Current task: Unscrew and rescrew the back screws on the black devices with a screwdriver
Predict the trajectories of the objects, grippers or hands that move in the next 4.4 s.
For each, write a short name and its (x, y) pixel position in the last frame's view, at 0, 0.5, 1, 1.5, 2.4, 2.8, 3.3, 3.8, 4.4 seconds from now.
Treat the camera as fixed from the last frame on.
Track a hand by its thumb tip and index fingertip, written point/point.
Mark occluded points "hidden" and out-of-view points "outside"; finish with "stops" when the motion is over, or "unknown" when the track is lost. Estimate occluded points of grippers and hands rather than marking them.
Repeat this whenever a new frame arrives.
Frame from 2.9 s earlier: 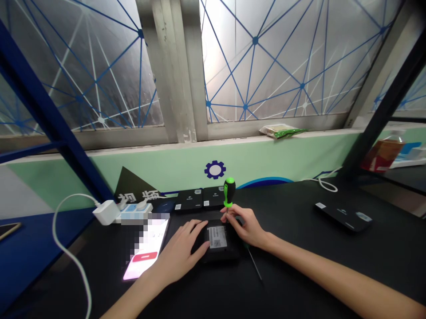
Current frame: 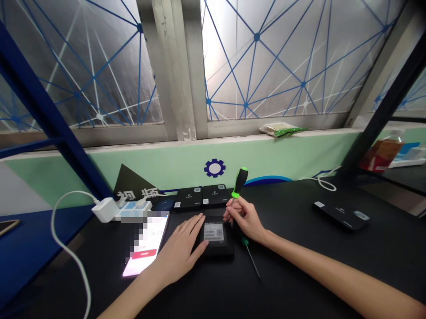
lime green and black screwdriver: (237, 191) (231, 200) (231, 203) (231, 202) stops
left hand: (206, 242)/(208, 217) (208, 245)/(207, 218) (211, 252)/(209, 220) stops
right hand: (228, 208)/(227, 207) (225, 215)/(224, 217) (226, 216)/(225, 219) (226, 216)/(225, 219) (226, 215)/(226, 220) (225, 215)/(226, 221) (229, 214)/(224, 215) stops

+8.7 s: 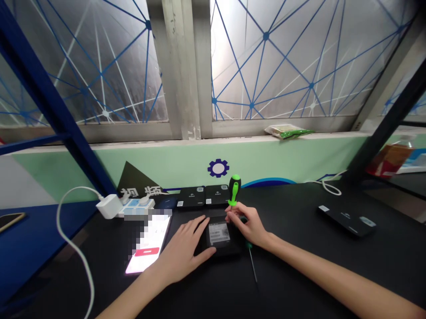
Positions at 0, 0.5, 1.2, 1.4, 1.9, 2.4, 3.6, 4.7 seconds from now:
lime green and black screwdriver: (233, 198) (233, 202) (231, 198) (232, 200) (232, 196) (232, 199) (262, 187) (256, 229)
left hand: (214, 250)/(212, 220) (213, 247)/(211, 219) (213, 246)/(212, 219) (213, 247)/(212, 219) (213, 243)/(209, 218) (213, 240)/(205, 218) (211, 240)/(206, 217) (212, 245)/(207, 219)
right hand: (230, 214)/(227, 214) (228, 215)/(228, 218) (231, 215)/(227, 215) (230, 215)/(228, 216) (229, 216)/(224, 212) (230, 216)/(227, 216) (249, 205)/(245, 199) (248, 221)/(246, 209)

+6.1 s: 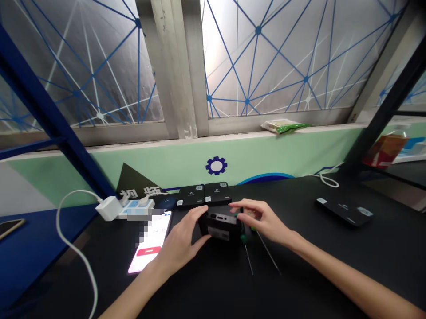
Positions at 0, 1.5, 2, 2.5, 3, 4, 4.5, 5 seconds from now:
black set-top box: (221, 224) (218, 231) (217, 223) (219, 220) (218, 222) (218, 225) (236, 193) (242, 191)
left hand: (207, 234)/(208, 209) (214, 261)/(210, 228) (193, 230)/(201, 220) (200, 232)/(206, 219) (198, 233)/(200, 220) (199, 234)/(201, 223) (202, 235)/(203, 223) (205, 235)/(208, 222)
right hand: (237, 217)/(229, 209) (231, 252)/(222, 226) (230, 256)/(223, 239) (227, 254)/(217, 227) (219, 246)/(206, 211) (221, 248)/(206, 212) (236, 210)/(227, 182) (243, 202)/(233, 183)

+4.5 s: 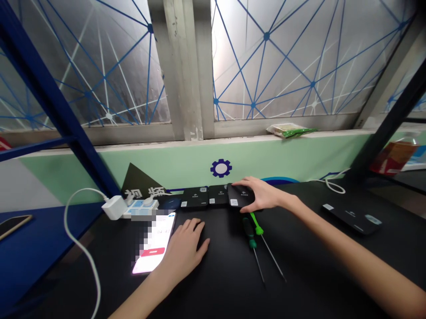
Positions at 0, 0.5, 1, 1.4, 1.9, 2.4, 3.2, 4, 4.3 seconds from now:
black set-top box: (242, 196) (248, 193) (250, 190) stops
black set-top box: (194, 197) (194, 197) (194, 197) (195, 197) (198, 216) (214, 234) (217, 226) (216, 222) (217, 223)
left hand: (207, 237)/(207, 225) (210, 237)/(213, 223) (214, 229)/(214, 215) (214, 211)/(207, 196) (222, 238)/(215, 216) (231, 275)/(238, 242) (225, 241)/(226, 216) (225, 235)/(223, 213) (224, 237)/(224, 215)
right hand: (242, 212)/(233, 184) (247, 205)/(237, 185) (243, 198)/(237, 192) (246, 235)/(242, 222) (247, 231)/(243, 223) (247, 231)/(243, 224) (241, 217)/(239, 199) (242, 215)/(238, 199) (248, 211)/(244, 209)

